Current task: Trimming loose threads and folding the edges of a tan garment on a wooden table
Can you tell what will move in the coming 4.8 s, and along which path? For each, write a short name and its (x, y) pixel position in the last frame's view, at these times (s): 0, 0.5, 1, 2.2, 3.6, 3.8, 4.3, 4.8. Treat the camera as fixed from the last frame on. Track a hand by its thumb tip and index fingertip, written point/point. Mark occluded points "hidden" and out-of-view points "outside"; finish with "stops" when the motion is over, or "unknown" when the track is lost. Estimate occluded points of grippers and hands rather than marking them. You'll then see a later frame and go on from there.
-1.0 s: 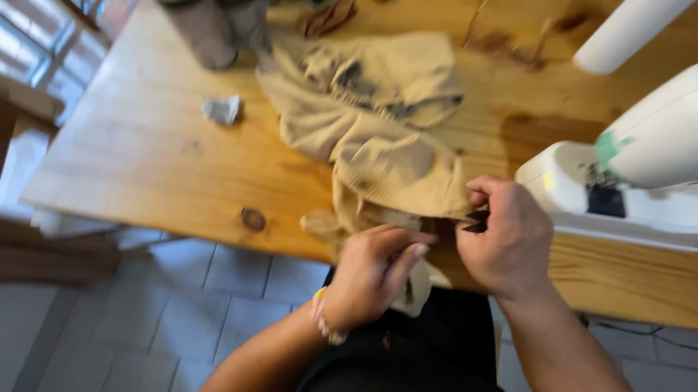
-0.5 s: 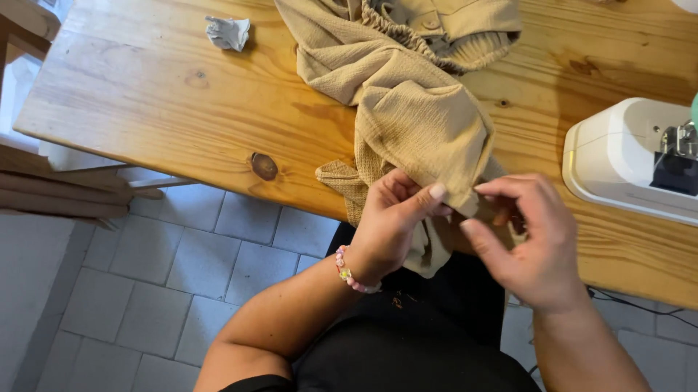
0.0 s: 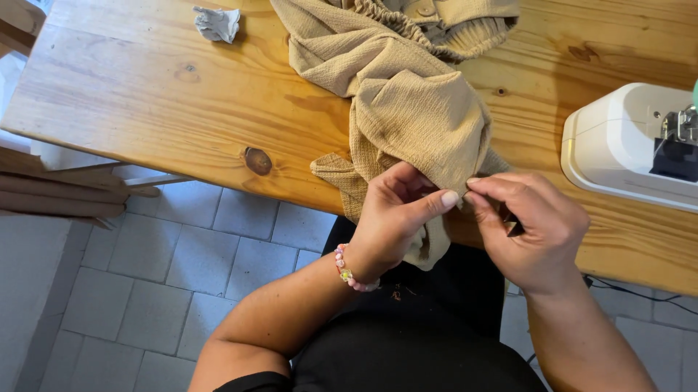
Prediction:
tan textured garment: (404, 96) (397, 93) (395, 94) (388, 83) (392, 82) stops
small dark thread snips: (513, 225) (504, 204) (502, 198) (508, 199) (501, 183) (490, 181) (472, 179) (463, 179)
left hand: (453, 198)/(447, 180) (450, 194)/(448, 191) (450, 193)/(448, 185) (456, 190)/(446, 189) (455, 184)/(445, 176) (461, 189)/(451, 181) (446, 180)/(439, 178) (447, 181)/(438, 181)
right hand: (472, 187)/(471, 184) (469, 179)/(469, 176) (464, 184)/(470, 188) (460, 191)/(463, 187) (462, 171)/(460, 163) (456, 176)/(459, 166) (464, 175)/(470, 145) (460, 176)/(461, 149)

